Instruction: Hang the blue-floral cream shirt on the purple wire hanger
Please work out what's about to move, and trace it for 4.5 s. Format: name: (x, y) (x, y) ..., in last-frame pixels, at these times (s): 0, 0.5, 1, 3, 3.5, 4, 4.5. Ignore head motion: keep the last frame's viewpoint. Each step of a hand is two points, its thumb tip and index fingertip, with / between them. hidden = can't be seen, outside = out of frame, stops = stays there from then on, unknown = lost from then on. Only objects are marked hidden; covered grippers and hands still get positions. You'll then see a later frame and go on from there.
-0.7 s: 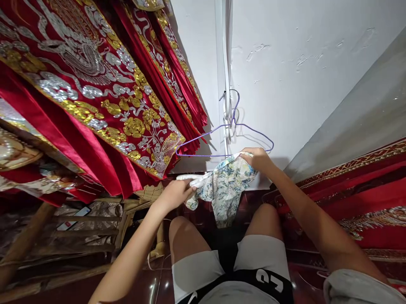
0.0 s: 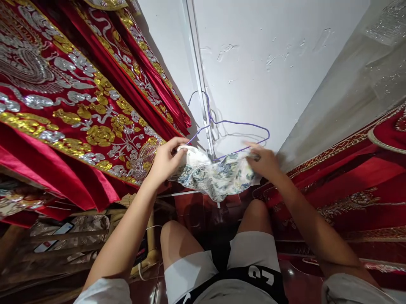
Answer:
blue-floral cream shirt: (218, 176) (225, 176) (222, 177) (190, 180) (200, 177) (215, 167) (212, 165)
purple wire hanger: (219, 137) (209, 129) (212, 129) (206, 131) stops
left hand: (188, 150)/(189, 145) (178, 135)/(174, 138) (170, 150)/(167, 159) unknown
right hand: (247, 158)/(242, 145) (244, 147)/(237, 157) (266, 141)/(245, 148) (208, 196)/(214, 208) (218, 193)/(224, 202) (217, 203)/(217, 210) (216, 174)/(214, 183)

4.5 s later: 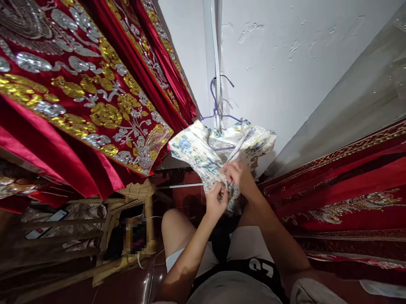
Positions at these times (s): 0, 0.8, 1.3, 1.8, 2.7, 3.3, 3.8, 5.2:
blue-floral cream shirt: (221, 159) (221, 158) (221, 167) (229, 194) (218, 183) (240, 182) (240, 188) (210, 179)
purple wire hanger: (218, 122) (218, 122) (218, 122) (218, 122) (218, 122) (218, 122) (218, 122) (227, 137)
left hand: (226, 191)/(225, 197) (206, 137)/(208, 136) (183, 180)/(183, 174) (240, 193)/(244, 194) (185, 181)/(184, 178) (201, 173)/(191, 166) (227, 185)/(226, 187) (200, 129)/(206, 124)
right hand: (226, 168)/(224, 177) (224, 155)/(225, 164) (225, 191)/(225, 199) (237, 167)/(224, 180) (248, 152)/(248, 155) (251, 159)/(255, 162) (251, 160)/(252, 163) (242, 167)/(229, 162)

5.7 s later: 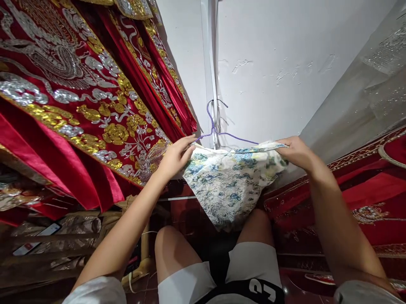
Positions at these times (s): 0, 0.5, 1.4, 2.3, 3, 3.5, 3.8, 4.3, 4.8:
blue-floral cream shirt: (230, 180) (231, 176) (220, 181) (227, 180) (207, 181) (204, 181) (205, 182) (222, 169) (219, 175)
purple wire hanger: (217, 138) (214, 136) (183, 152) (240, 131) (220, 136) stops
left hand: (194, 149)/(198, 140) (184, 146)/(182, 151) (178, 155)/(180, 158) (185, 179)/(200, 184) (204, 210)/(198, 197) (207, 211)/(201, 199) (190, 205)/(183, 203) (222, 206)/(221, 209) (225, 211)/(222, 216)

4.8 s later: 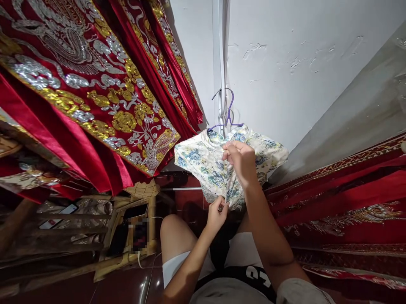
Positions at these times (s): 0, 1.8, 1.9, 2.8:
blue-floral cream shirt: (223, 167) (216, 196) (217, 197) (219, 182)
left hand: (228, 202)/(225, 207) (240, 206)/(242, 198) (219, 194)/(220, 182) (188, 177)/(186, 179)

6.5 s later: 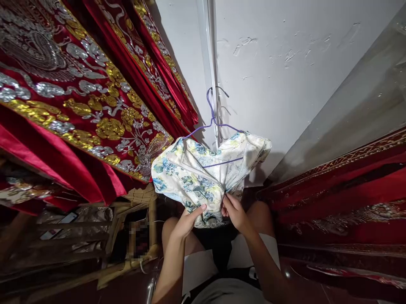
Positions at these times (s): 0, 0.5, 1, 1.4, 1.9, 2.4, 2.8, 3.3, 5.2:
blue-floral cream shirt: (207, 178) (216, 173) (218, 168) (213, 173) (206, 163) (230, 171) (230, 195) (222, 200) (232, 178)
left hand: (203, 208)/(204, 199) (216, 204)/(205, 197) (230, 201)/(228, 195) (203, 158)/(202, 145) (151, 152)/(153, 153) (202, 191)/(202, 192) (222, 190)/(224, 194) (206, 202)/(205, 207) (182, 150)/(184, 153)
right hand: (220, 196)/(223, 206) (227, 202)/(233, 214) (219, 149)/(218, 157) (217, 151)/(215, 159) (216, 179)/(220, 189) (225, 199)/(231, 207) (227, 173)/(218, 184) (220, 176)/(213, 175) unknown

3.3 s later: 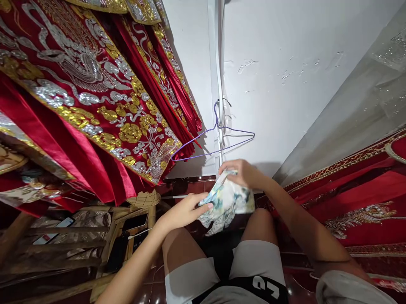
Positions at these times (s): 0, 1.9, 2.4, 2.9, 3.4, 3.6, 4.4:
blue-floral cream shirt: (227, 201) (235, 181) (235, 178) (208, 214) (189, 225) (194, 216) (221, 178)
purple wire hanger: (214, 140) (218, 137) (220, 135) (173, 170) (188, 194) (188, 188) (224, 133)
left hand: (212, 203)/(211, 208) (190, 153)/(190, 157) (193, 156)/(191, 143) (192, 148)/(189, 157) (210, 171)/(200, 166) (206, 173)/(206, 156) (199, 190)/(204, 184)

